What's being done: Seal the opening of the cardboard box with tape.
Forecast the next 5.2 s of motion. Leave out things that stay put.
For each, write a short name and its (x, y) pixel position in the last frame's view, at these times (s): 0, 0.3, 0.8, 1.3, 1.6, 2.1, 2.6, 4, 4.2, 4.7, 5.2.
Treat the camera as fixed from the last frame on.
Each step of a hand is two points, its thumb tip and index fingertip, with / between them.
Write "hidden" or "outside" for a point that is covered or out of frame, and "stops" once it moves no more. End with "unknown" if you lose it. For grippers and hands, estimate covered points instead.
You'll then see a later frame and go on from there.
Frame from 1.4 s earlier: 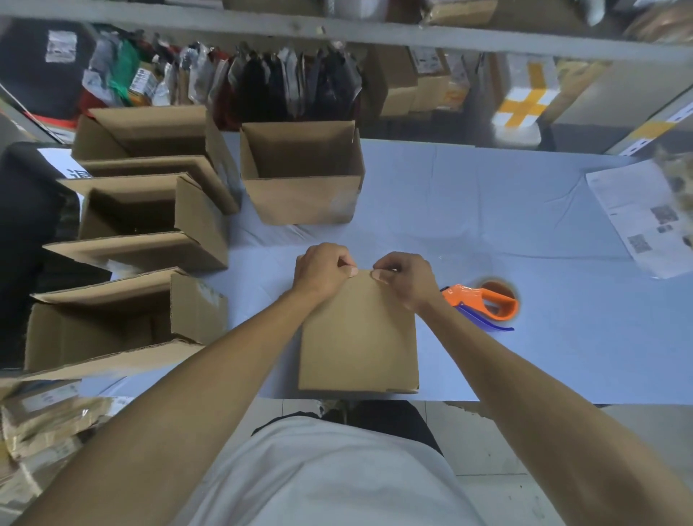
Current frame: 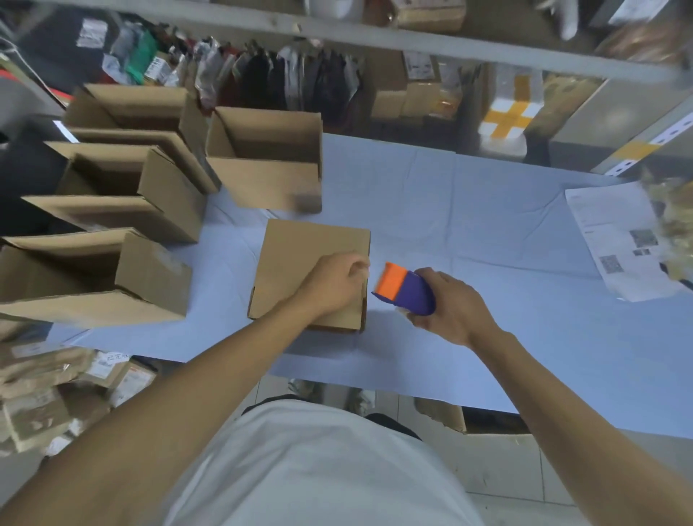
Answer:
orange and blue tape dispenser: (409, 291) (407, 282) (397, 275) (435, 278) (433, 279) (409, 288) (395, 278) (420, 311) (421, 321) (398, 321) (402, 299)
left hand: (358, 267)/(364, 271) (370, 267)/(380, 270) (357, 262)/(361, 269) (321, 256)/(329, 261) (330, 260)/(327, 268) (376, 273)/(354, 267) (370, 277)/(355, 270) (331, 279)/(333, 287) (330, 292)/(332, 304) (356, 307)/(369, 309) (357, 314)/(366, 322)
right hand: (406, 313)/(414, 281) (404, 309)/(409, 267) (392, 300)/(397, 263) (447, 298)/(438, 270) (444, 298)/(438, 273) (401, 301)/(412, 282) (411, 289)/(410, 270) (417, 338)/(416, 297) (418, 349)/(417, 311) (407, 346)/(403, 315) (391, 316)/(414, 296)

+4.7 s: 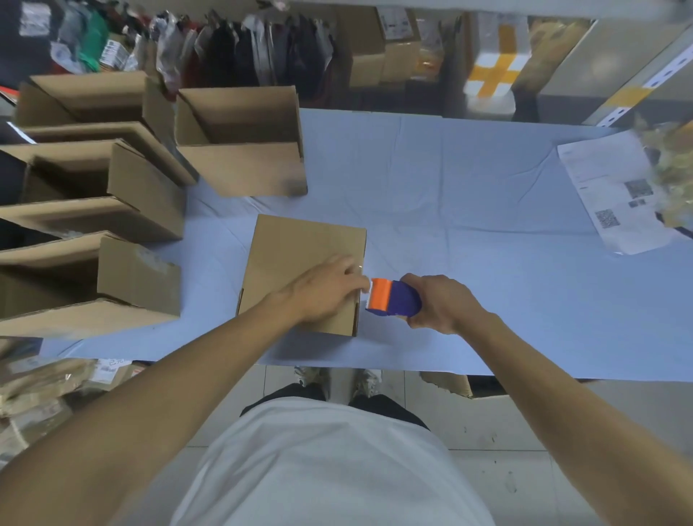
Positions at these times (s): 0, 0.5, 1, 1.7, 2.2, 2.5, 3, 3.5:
brown cardboard box: (303, 273) (303, 273) (293, 268) (260, 266) (241, 258) (240, 255) (238, 247) (243, 235)
orange and blue tape dispenser: (397, 298) (399, 276) (401, 268) (421, 270) stops
left hand: (353, 290)/(367, 291) (355, 297)/(365, 304) (350, 308)/(334, 290) (255, 294)/(260, 266) (214, 218)/(223, 223) (209, 216)/(214, 220) (216, 223)/(212, 219) (193, 211)/(175, 191)
right hand: (409, 324)/(402, 293) (390, 295)/(412, 272) (402, 286)/(397, 268) (304, 265)/(298, 239) (239, 224)/(230, 220) (241, 226)/(237, 217) (229, 268)/(245, 201) (270, 240)/(296, 187)

